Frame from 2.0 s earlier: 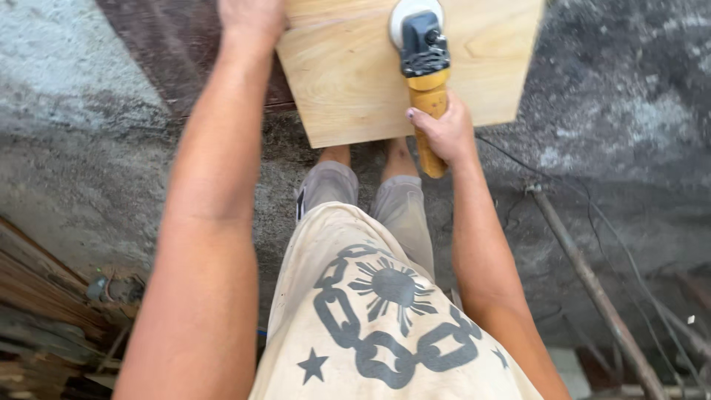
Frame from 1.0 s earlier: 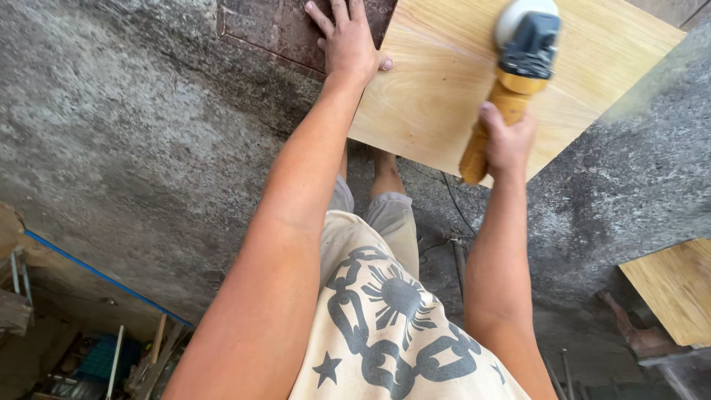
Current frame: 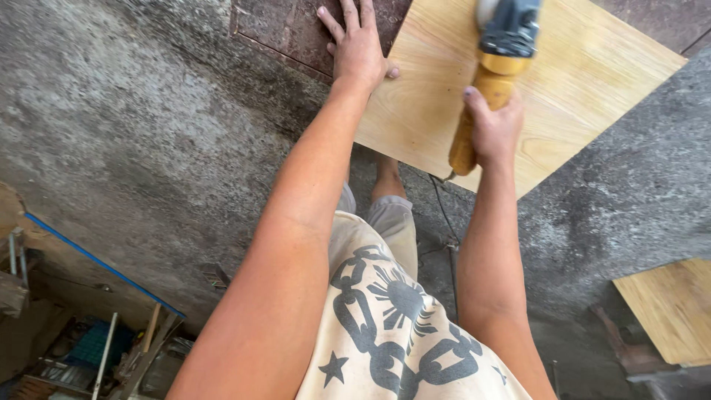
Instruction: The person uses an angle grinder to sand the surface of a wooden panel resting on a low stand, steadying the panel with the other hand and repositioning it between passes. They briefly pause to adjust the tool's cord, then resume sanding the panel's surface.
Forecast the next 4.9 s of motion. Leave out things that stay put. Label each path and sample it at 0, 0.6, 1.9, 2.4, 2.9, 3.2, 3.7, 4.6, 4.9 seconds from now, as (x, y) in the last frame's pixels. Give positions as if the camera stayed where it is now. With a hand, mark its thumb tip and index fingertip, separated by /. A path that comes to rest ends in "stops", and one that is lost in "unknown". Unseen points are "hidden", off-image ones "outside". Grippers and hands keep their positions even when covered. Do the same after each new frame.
yellow corded angle grinder: (497, 76) (585, 130) (605, 141) (451, 94) (579, 167) (549, 153) (565, 147) (496, 102) (583, 146)
left hand: (397, 73)/outside (398, 71)/outside (404, 76)/outside (408, 78)/outside (410, 86)/outside stops
right hand: (469, 86)/(480, 78) (563, 127)/(566, 120) (597, 126)/(596, 124) (431, 102)/(451, 95) (566, 159)/(566, 152) (532, 149)/(538, 134) (562, 131)/(552, 124) (481, 117)/(494, 109) (575, 137)/(575, 128)

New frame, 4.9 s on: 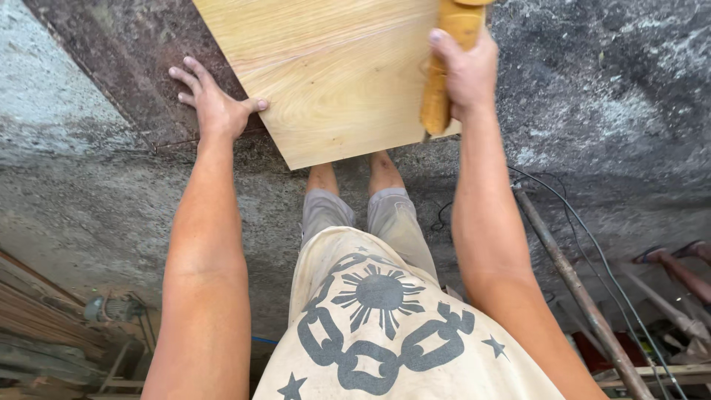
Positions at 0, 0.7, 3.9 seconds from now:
yellow corded angle grinder: (458, 31) (475, 227) (612, 243)
square light wooden panel: (339, 61) (339, 61) (294, 157)
left hand: (280, 99)/(175, 38) (310, 150)/(340, 129) (213, 122)/(233, 131)
right hand: (434, 31)/(442, 19) (461, 238)/(462, 223) (588, 254)/(579, 231)

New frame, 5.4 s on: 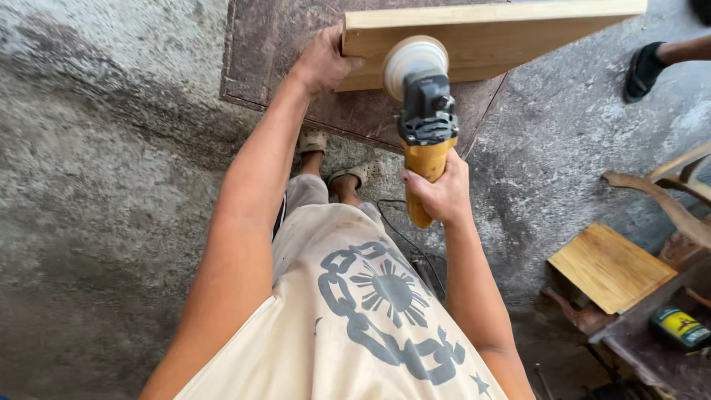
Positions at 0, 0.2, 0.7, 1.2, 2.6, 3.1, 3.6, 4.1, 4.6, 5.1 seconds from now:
yellow corded angle grinder: (424, 139) (401, 117) (428, 101) (653, 107) (540, 246) (548, 306) (514, 306) (481, 314) (466, 318) (466, 321)
square light wooden panel: (483, 42) (460, 22) (450, 41) (427, 53) (394, 60) stops
left hand: (370, 58)/(375, 33) (372, 54)/(372, 30) (366, 59)/(368, 42) (354, 75)/(350, 57) (455, 240)/(476, 222) (503, 343)/(517, 348) (486, 316)/(495, 307) (354, 198)/(352, 190) (316, 214)/(310, 208) (332, 215)/(323, 211)
right hand: (406, 174)/(419, 154) (384, 156)/(398, 132) (413, 139)/(426, 115) (640, 112)/(619, 108) (548, 251)/(529, 233) (543, 278)/(528, 265) (529, 308)/(514, 293) (496, 320)/(486, 300) (482, 327)/(473, 307) (481, 328)/(473, 309)

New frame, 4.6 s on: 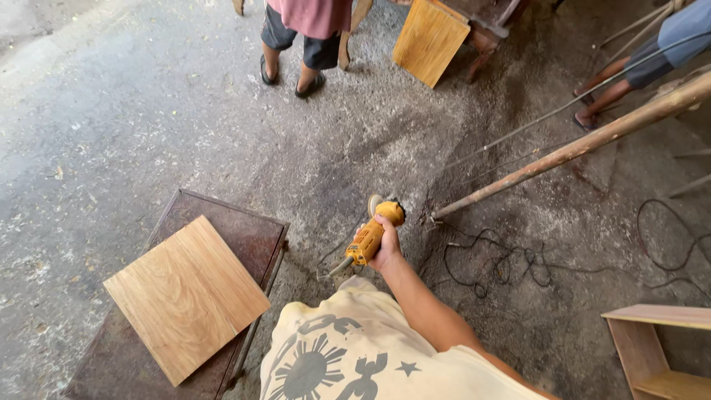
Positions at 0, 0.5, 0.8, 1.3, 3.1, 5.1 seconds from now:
yellow corded angle grinder: (374, 228) (382, 225) (380, 225) (377, 224) (279, 216) (251, 240)
left hand: (277, 369)/(277, 373) (278, 355)/(280, 361) (274, 346)/(273, 355) (282, 365)/(278, 365) (321, 295)/(337, 278) outside
right hand: (378, 215)/(368, 221) (384, 213)/(374, 218) (382, 212)/(371, 218) (380, 211)/(368, 219) (270, 197)/(266, 205) (241, 220)/(239, 231)

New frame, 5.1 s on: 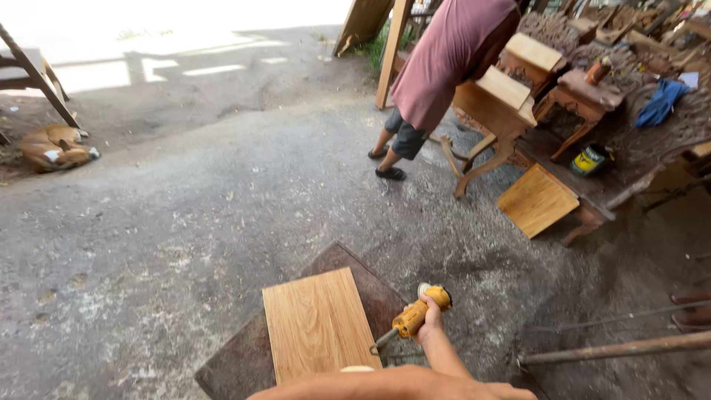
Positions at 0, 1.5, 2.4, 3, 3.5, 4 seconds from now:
yellow corded angle grinder: (422, 309) (440, 353) (418, 350) (405, 348) (411, 345) (418, 352)
square light wooden panel: (319, 333) (300, 351) (300, 357) (318, 343) (340, 322) (339, 324)
left hand: outside (298, 365)/(267, 362) (296, 357)/(251, 353) (285, 324)/(283, 342) (320, 287)/(308, 286) (323, 282)/(316, 287)
right hand: (422, 289)/(412, 298) (436, 356)/(433, 360) (411, 356)/(411, 356) (399, 357)/(400, 356) (407, 359)/(406, 359) (416, 365)/(414, 365)

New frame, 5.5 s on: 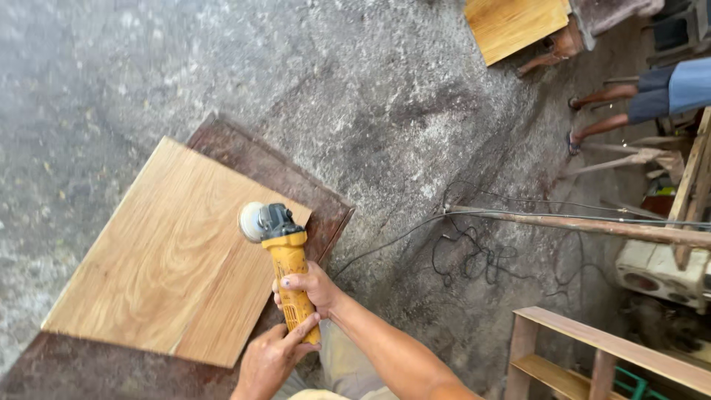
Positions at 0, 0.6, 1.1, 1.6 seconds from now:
yellow corded angle grinder: (287, 258) (255, 254) (258, 245) (190, 265)
left hand: (313, 348)/(315, 316) (290, 335)/(287, 304) (296, 319)/(294, 294) (181, 303)/(91, 372)
right hand: (285, 280)/(277, 274) (251, 277)/(249, 268) (262, 266)/(259, 265) (200, 294)/(198, 283)

